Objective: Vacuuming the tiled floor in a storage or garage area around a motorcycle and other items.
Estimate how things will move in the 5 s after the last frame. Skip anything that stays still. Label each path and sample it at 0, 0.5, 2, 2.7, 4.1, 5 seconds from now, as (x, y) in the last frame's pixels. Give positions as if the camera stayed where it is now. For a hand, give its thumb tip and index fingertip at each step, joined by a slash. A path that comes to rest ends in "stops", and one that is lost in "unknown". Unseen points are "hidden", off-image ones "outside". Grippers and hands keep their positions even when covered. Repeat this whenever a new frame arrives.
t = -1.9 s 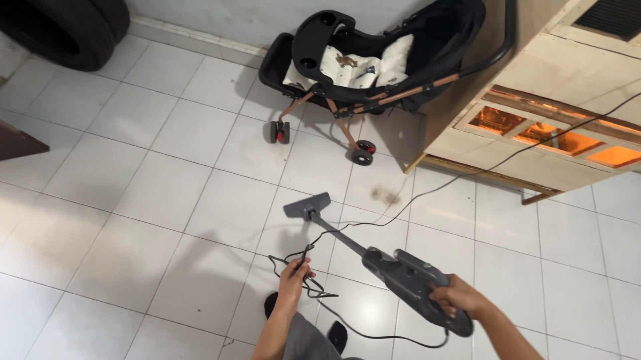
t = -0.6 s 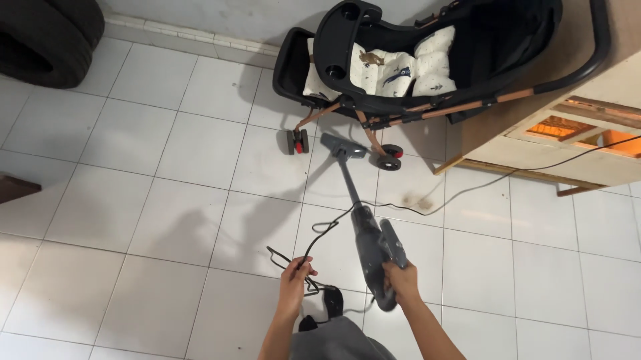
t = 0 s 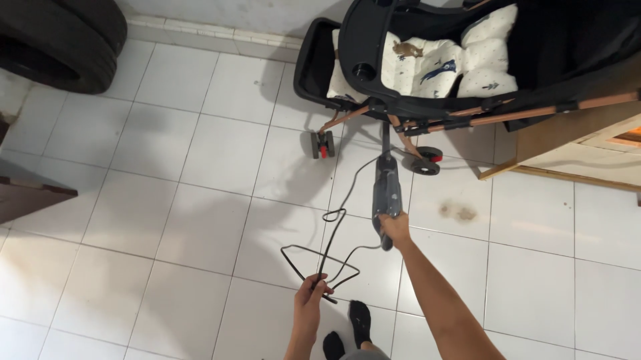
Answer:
gray stick vacuum cleaner: (387, 185) (415, 235) (289, 275) (270, 180) (275, 192) (288, 100)
black power cord: (327, 250) (327, 284) (220, 311) (202, 218) (185, 183) (190, 127)
left hand: (323, 283)/(328, 278) (321, 321)/(326, 314) (201, 341)/(209, 326) (177, 244)/(189, 234) (189, 160)/(201, 160) (198, 161)/(209, 156)
right hand: (380, 216)/(383, 217) (418, 277)/(421, 280) (308, 303)/(313, 303) (279, 205)/(281, 207) (292, 232)/(296, 237) (290, 121)/(291, 123)

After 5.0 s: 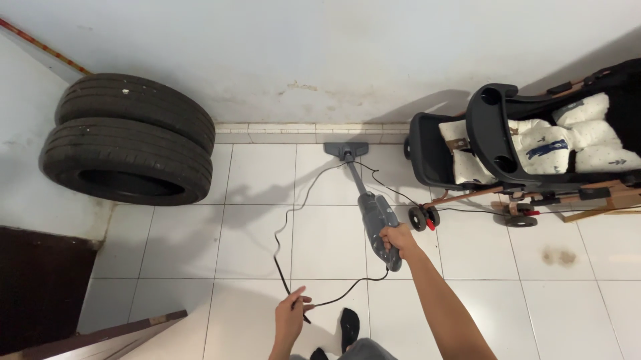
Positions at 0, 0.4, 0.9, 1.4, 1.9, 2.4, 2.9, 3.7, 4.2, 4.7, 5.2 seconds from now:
gray stick vacuum cleaner: (373, 212) (402, 241) (447, 310) (374, 265) (341, 221) (341, 236) (413, 304) (290, 308) (204, 291) (220, 263) (355, 216)
black power cord: (277, 262) (300, 262) (324, 263) (327, 272) (283, 271) (266, 285) (258, 236) (250, 349) (171, 357) (187, 320) (315, 256)
left hand: (298, 298)/(304, 287) (300, 290)/(299, 272) (325, 286)/(331, 265) (323, 300)/(333, 285) (284, 313)/(291, 298) (262, 316)/(270, 300) (261, 255)/(266, 234) outside/(250, 359) outside (180, 358)/(188, 346) (298, 278)/(309, 270)
right hand: (381, 232)/(384, 235) (422, 265)/(428, 272) (512, 359)/outside (406, 297)/(416, 300) (357, 241)/(361, 245) (355, 257)/(358, 262) (464, 346)/(471, 347) (307, 336)/(312, 339) (223, 308)/(227, 310) (237, 275)/(238, 278) (365, 235)/(367, 237)

